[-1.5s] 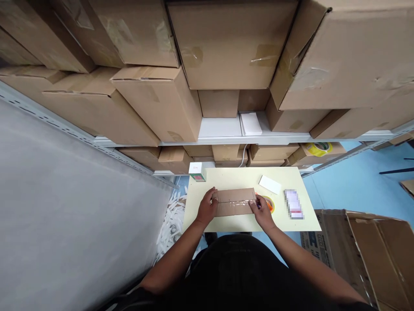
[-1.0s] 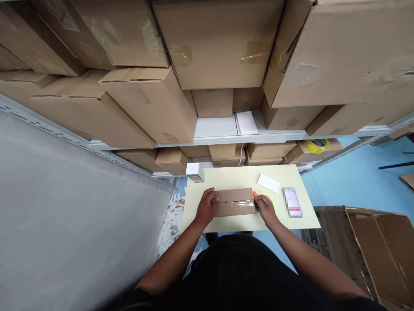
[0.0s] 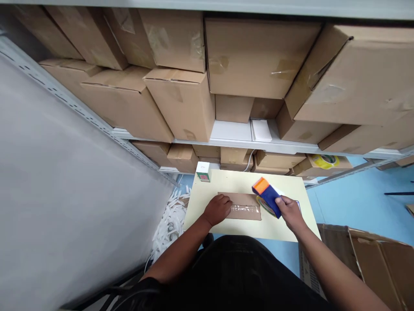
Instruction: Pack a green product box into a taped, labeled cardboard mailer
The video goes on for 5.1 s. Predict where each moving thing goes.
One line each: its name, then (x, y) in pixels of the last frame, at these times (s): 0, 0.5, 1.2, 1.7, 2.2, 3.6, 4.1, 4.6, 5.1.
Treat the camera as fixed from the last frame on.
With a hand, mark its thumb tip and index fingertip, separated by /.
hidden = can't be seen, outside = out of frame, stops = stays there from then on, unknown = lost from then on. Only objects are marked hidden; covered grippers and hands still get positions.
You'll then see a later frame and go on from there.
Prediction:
brown cardboard mailer box: (240, 206) (237, 213) (237, 214) (236, 217) (236, 217) (244, 207) stops
orange and blue tape dispenser: (267, 197) (241, 204) (240, 203) (240, 206) (242, 207) (279, 206) (292, 210) (282, 209) (278, 212)
left hand: (231, 207)/(232, 206) (220, 195)/(226, 196) (226, 201)/(224, 202) (220, 203)/(219, 204) (212, 205)/(211, 207) (230, 220)/(231, 194) stops
right hand: (274, 199)/(277, 207) (245, 201)/(253, 207) (242, 202)/(252, 207) (240, 204)/(252, 208) (241, 206)/(255, 209) (276, 204)/(289, 209) (287, 206)/(300, 212) (272, 201)/(284, 207) unknown

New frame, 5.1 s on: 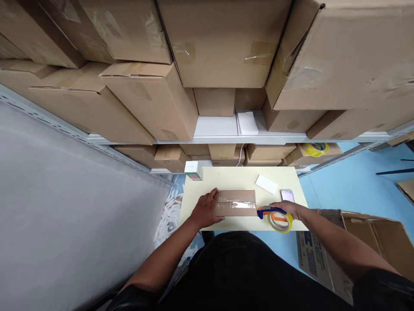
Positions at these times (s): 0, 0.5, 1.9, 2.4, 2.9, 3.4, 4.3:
left hand: (222, 218)/(220, 190) (221, 211)/(218, 190) (210, 197)/(211, 195) (209, 204)/(215, 203) (212, 197)/(215, 197) (217, 199)/(216, 195) unknown

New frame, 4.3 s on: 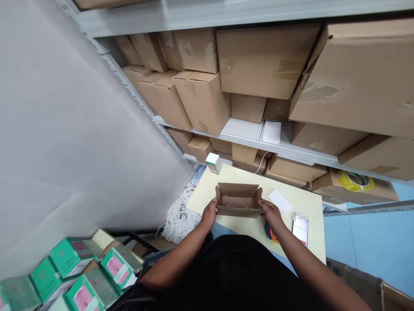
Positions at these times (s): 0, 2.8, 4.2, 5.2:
brown cardboard mailer box: (239, 200) outside outside outside
right hand: (259, 201)/(256, 201) (91, 286)/(100, 278) outside outside

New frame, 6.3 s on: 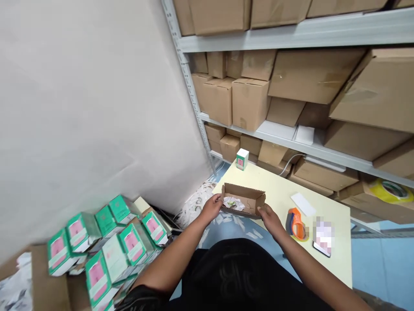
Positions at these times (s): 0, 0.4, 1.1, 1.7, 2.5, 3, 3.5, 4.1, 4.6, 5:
brown cardboard mailer box: (243, 200) (258, 184) (258, 173) (258, 173) (258, 173) (258, 173) (258, 173) (257, 177) (258, 179) (247, 178)
green and white product box: (242, 159) (242, 159) (242, 152) (240, 155) (259, 170) (259, 177) (259, 176) (257, 180) (258, 182) (246, 181)
crumpled printed paper wad: (234, 203) (249, 188) (250, 181) (250, 181) (250, 181) hidden hidden hidden hidden hidden
left hand: (222, 201)/(225, 196) (241, 183)/(243, 180) (244, 154)/(242, 149) (241, 153)/(238, 147) (246, 161)/(243, 161) (247, 171)/(245, 171) (243, 169)/(243, 164) (244, 177)/(243, 175) (243, 181)/(242, 178) (230, 186)/(231, 186)
right hand: (259, 207)/(258, 203) (270, 196)/(271, 193) (273, 187)/(276, 189) (290, 193)/(291, 195) (273, 171)/(273, 175) (273, 181)/(275, 183) (277, 181)/(280, 181) (274, 188)/(273, 191) (272, 192)/(273, 192) (264, 183)/(262, 184)

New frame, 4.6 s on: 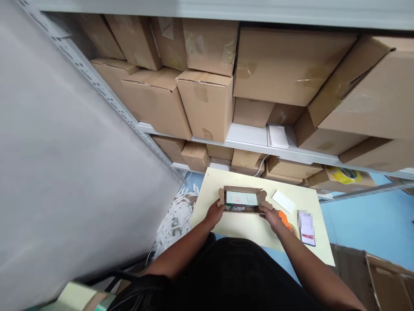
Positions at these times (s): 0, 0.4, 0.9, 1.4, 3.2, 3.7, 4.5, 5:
brown cardboard mailer box: (243, 200) (233, 209) (174, 284) outside outside outside (255, 272) (261, 226)
green and white product box: (242, 200) (231, 208) (179, 269) outside outside outside (232, 263) (243, 219)
crumpled white paper wad: hidden hidden hidden hidden hidden hidden (266, 286) (269, 230)
left hand: (226, 205)/(223, 200) (214, 224)/(215, 221) outside/(158, 307) unknown
right hand: (260, 207)/(260, 205) (250, 204)/(248, 202) (202, 240)/(202, 237) unknown

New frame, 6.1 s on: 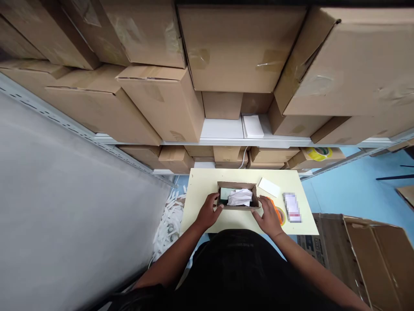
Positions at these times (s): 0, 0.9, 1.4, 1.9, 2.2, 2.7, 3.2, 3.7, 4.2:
orange and blue tape dispenser: (277, 213) (277, 213) (277, 213) (277, 213) (277, 213) (272, 212) (272, 212) (271, 211) (255, 202)
left hand: (221, 205)/(220, 195) (225, 210)/(223, 197) (224, 206)/(224, 196) (222, 193)/(224, 184) (224, 196)/(225, 196) (224, 196)/(224, 197) (223, 196)/(224, 197) (225, 197)/(229, 197) (224, 198)/(230, 195)
right hand: (254, 210)/(256, 199) (250, 209)/(248, 202) (249, 208)/(247, 201) (249, 202)/(251, 196) (250, 202)/(255, 197) (263, 196)/(263, 195) (267, 214)/(271, 213) (270, 216)/(269, 213) (260, 197)/(264, 194)

